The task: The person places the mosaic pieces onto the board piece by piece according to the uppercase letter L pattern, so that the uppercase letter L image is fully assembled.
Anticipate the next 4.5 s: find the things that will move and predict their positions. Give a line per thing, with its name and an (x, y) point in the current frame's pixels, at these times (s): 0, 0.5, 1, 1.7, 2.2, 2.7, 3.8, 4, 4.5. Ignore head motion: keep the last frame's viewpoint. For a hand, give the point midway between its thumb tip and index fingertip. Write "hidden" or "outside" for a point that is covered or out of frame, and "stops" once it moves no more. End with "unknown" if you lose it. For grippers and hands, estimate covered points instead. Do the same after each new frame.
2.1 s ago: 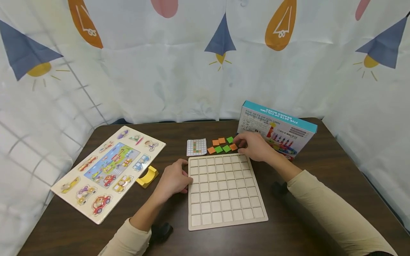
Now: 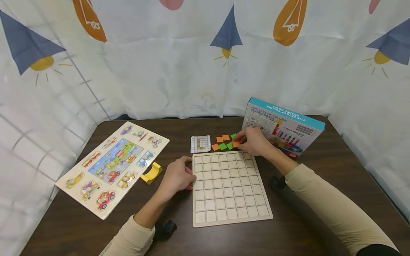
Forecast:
orange square mosaic tile: (236, 144) (229, 150) (222, 157) (217, 164) stops
right hand: (230, 144) (223, 151) (216, 159) (211, 166) (210, 167) (210, 167) (218, 156) (221, 151) (226, 146)

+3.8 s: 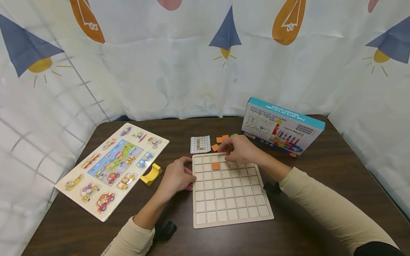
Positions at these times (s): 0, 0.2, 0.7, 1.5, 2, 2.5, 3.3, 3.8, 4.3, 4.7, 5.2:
green square mosaic tile: (230, 146) (230, 146) (230, 146) (230, 147) (231, 146) (231, 145) (228, 148) (224, 154) (219, 163) (219, 166) (219, 168)
right hand: (217, 157) (221, 152) (226, 146) (224, 147) (225, 147) (225, 146) (221, 150) (217, 156) (213, 166) (214, 169) (214, 170)

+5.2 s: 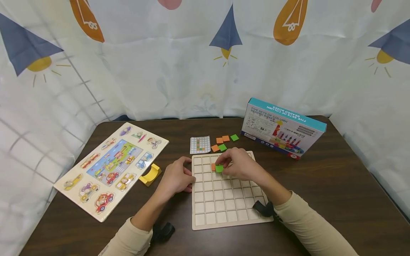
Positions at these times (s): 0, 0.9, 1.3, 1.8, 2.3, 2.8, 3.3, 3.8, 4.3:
green square mosaic tile: (219, 169) (216, 174) stops
right hand: (214, 171) (210, 178) (210, 178) (210, 177) (215, 167) (219, 144) (219, 139) stops

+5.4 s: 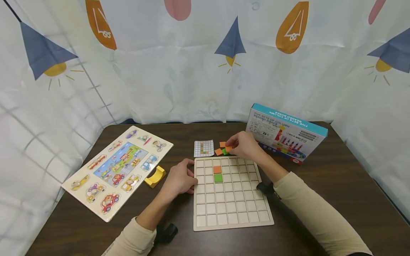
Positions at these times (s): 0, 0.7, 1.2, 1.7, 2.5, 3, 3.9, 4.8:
orange square mosaic tile: (229, 149) (226, 156) (223, 163) (220, 170) (219, 185) stops
right hand: (222, 150) (220, 159) (217, 165) (214, 172) (214, 188) (213, 190) (214, 187) (232, 145)

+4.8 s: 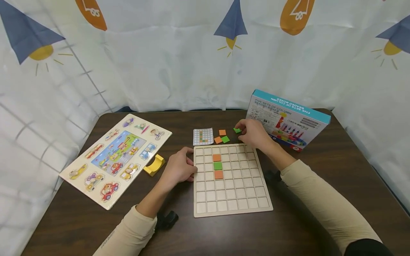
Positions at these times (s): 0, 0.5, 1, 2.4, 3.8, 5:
green square mosaic tile: (237, 130) (237, 130) (236, 130) (235, 134) (227, 155) (221, 182)
right hand: (232, 134) (231, 130) (232, 132) (228, 135) (222, 156) (218, 185)

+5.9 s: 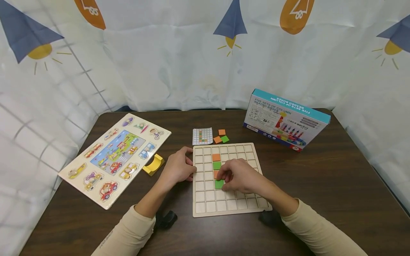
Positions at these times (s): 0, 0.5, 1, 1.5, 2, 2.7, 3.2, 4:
right hand: (215, 187) (214, 187) (216, 182) (221, 158) (219, 133) (216, 132) stops

